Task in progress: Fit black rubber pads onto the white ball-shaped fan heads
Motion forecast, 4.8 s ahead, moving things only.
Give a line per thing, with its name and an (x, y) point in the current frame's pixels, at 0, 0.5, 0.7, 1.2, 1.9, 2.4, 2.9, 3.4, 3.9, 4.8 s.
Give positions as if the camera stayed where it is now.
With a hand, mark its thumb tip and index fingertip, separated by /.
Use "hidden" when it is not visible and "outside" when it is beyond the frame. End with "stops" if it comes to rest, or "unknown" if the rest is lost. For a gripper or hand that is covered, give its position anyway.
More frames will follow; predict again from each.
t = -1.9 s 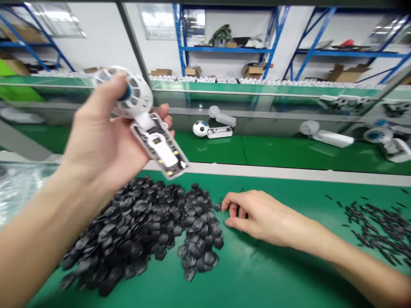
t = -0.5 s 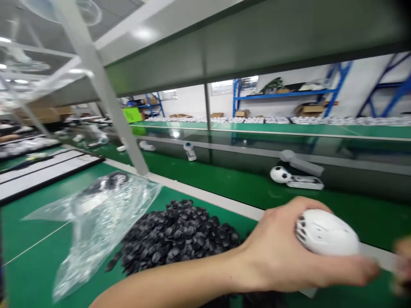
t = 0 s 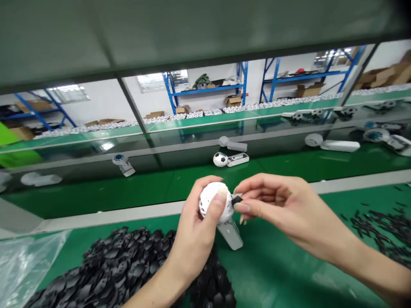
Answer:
white handheld fan with ball-shaped head: (220, 210) (225, 211) (224, 213) (219, 219) (203, 200) (205, 198) (208, 199) (206, 200) (223, 225) (234, 251)
black pentagonal rubber pad: (236, 200) (236, 212) (236, 219) (229, 229) (207, 196) (213, 196) (216, 198) (214, 193) (213, 189) (227, 207)
black pentagonal rubber pad: hidden hidden hidden hidden hidden hidden (227, 266) (233, 232) (240, 201) (235, 234)
left hand: (223, 189)/(220, 187) (232, 192)/(223, 185) (258, 218)/(224, 191) (250, 222)/(225, 198) (227, 188)/(206, 179) (230, 190)/(211, 179) (233, 194)/(212, 182) (224, 190)/(213, 184) (227, 187)/(215, 186) (239, 202)/(230, 211)
right hand: (227, 209)/(232, 200) (232, 216)/(234, 220) (237, 223)/(233, 228) (254, 216)/(231, 213) (250, 257)/(245, 268) (233, 273)/(232, 281) (237, 265)/(232, 276) (235, 233)/(228, 237) (241, 202)/(232, 205) (223, 241)/(244, 238)

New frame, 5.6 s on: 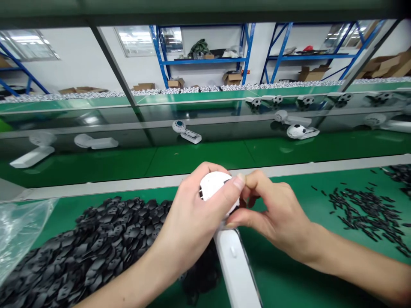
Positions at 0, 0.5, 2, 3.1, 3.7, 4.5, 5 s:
white handheld fan with ball-shaped head: (226, 227) (228, 224) (208, 172) (204, 156) (224, 170) (218, 170) (212, 163)
black pentagonal rubber pad: (234, 210) (230, 201) (219, 170) hidden hidden hidden hidden
black pentagonal rubber pad: hidden hidden (217, 237) (231, 205) (235, 182) (228, 190) (226, 190)
left hand: (258, 178)/(236, 191) (245, 163)/(239, 180) (221, 154)/(215, 149) (196, 171)/(201, 148) (228, 166)/(227, 163) (248, 188)/(224, 165) (239, 181)/(218, 159)
right hand: (227, 222)/(245, 204) (224, 205)/(214, 160) (217, 239)/(219, 240) (225, 216)/(228, 212) (229, 191)/(235, 185) (236, 190)/(231, 195) (243, 181)/(229, 185)

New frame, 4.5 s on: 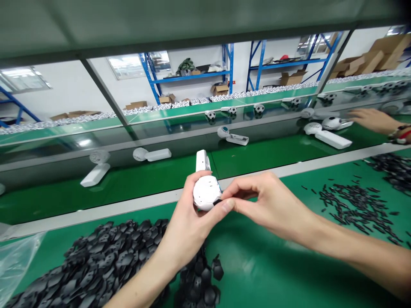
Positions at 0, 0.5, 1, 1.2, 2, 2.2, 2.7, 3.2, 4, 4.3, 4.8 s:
white handheld fan with ball-shaped head: (205, 183) (198, 178) (188, 174) (206, 188) (221, 203) (223, 204) (206, 181) (209, 184) (208, 188) (209, 188) (212, 192)
black pentagonal rubber pad: (217, 202) (214, 203) (212, 204) (210, 204) (216, 198) (217, 197) (221, 193) (221, 196) hidden hidden (219, 207)
left hand: (234, 199)/(212, 177) (223, 193)/(204, 173) (210, 182)/(194, 167) (230, 203)/(218, 179) (244, 221)/(234, 184) (244, 220)/(233, 179) (219, 186)/(211, 173) (207, 182)/(212, 174) (217, 191)/(219, 181) (218, 192)/(221, 184) (212, 180)/(218, 182)
right hand: (225, 201)/(220, 208) (227, 193)/(214, 198) (223, 225)/(218, 231) (217, 226)/(209, 170) (218, 266)/(198, 190) (220, 266)/(199, 191) (223, 195)/(220, 197) (224, 195)/(227, 203) (215, 217)/(227, 197) (216, 220)/(230, 203) (212, 209)/(235, 198)

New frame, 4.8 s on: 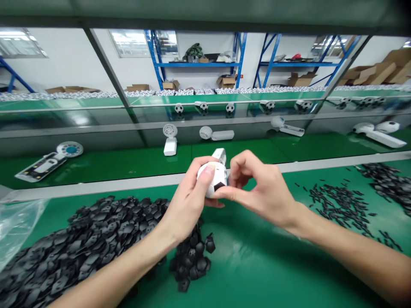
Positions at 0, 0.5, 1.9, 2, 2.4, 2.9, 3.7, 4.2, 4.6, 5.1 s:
white handheld fan with ball-shaped head: (215, 173) (179, 141) (196, 143) (204, 146) (212, 159) (207, 155) (207, 159) (215, 159) (205, 153) (172, 143)
black pentagonal rubber pad: (220, 187) (188, 159) hidden hidden hidden hidden hidden hidden hidden hidden
black pentagonal rubber pad: (210, 245) (210, 244) (213, 179) (219, 174) (220, 184) hidden hidden (220, 202) (209, 185) (181, 169)
left hand: (216, 162)/(220, 166) (182, 135)/(179, 139) (201, 146)/(210, 157) (207, 152)/(212, 163) (218, 158)/(216, 176) (236, 188)/(216, 176) (233, 197)/(218, 177) (240, 206)/(225, 174) (235, 184)/(218, 169) (195, 145)/(192, 149)
right hand: (213, 186)/(235, 180) (216, 239)/(217, 235) (217, 185)/(215, 183) (219, 179)/(214, 176) (213, 195)/(221, 181) (224, 188)/(229, 187) (215, 203)/(199, 163) (214, 230)/(198, 164) (218, 182)/(205, 162) (212, 248)/(215, 241)

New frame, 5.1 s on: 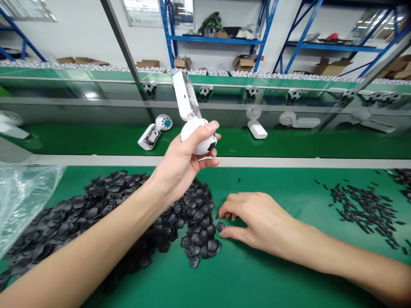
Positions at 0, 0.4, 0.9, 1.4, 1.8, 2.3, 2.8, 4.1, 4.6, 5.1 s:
white handheld fan with ball-shaped head: (193, 118) (196, 122) (195, 120) (197, 121) (211, 124) (227, 136) (237, 143) (228, 146) (225, 159) (225, 157)
black pentagonal rubber pad: hidden (209, 140) (214, 150) hidden hidden hidden hidden hidden hidden hidden
black pentagonal rubber pad: (211, 146) (192, 127) (198, 138) (209, 151) (221, 164) hidden hidden hidden hidden hidden
black pentagonal rubber pad: (220, 227) (217, 228) (226, 200) (251, 170) (254, 164) (257, 157) (252, 163) hidden hidden hidden
left hand: (221, 122)/(213, 129) (200, 105)/(209, 127) (208, 118)/(209, 131) (218, 130)/(213, 132) (232, 132)/(223, 138) (239, 145)/(230, 150) (241, 157)/(230, 157) (242, 165)/(229, 158) unknown
right hand: (221, 232)/(224, 226) (218, 234)/(219, 226) (219, 205)/(221, 201) (236, 180)/(232, 176) (248, 163)/(241, 162) (247, 160)/(246, 162) (246, 165)/(248, 166) (242, 169)/(235, 180) (237, 222)/(212, 165) (250, 225)/(216, 164)

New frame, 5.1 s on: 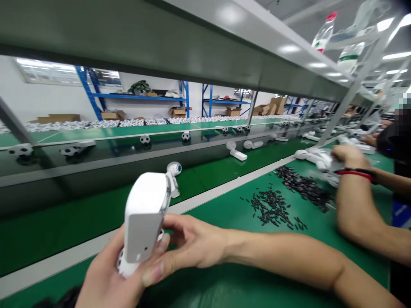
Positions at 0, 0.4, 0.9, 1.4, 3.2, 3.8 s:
white handheld fan with ball-shaped head: (144, 229) (124, 207) (122, 213) stops
white handheld fan with ball-shaped head: (173, 179) (173, 179) (173, 179) (149, 198) outside hidden
left hand: (168, 243)/(155, 233) (155, 219)/(150, 211) (106, 210)/(104, 220) (64, 213)/(97, 210) (105, 241)/(101, 233) (107, 273)/(119, 241)
right hand: outside/(128, 247) (159, 231)/(156, 200) (188, 184)/(192, 177) (170, 207)/(166, 193) unknown

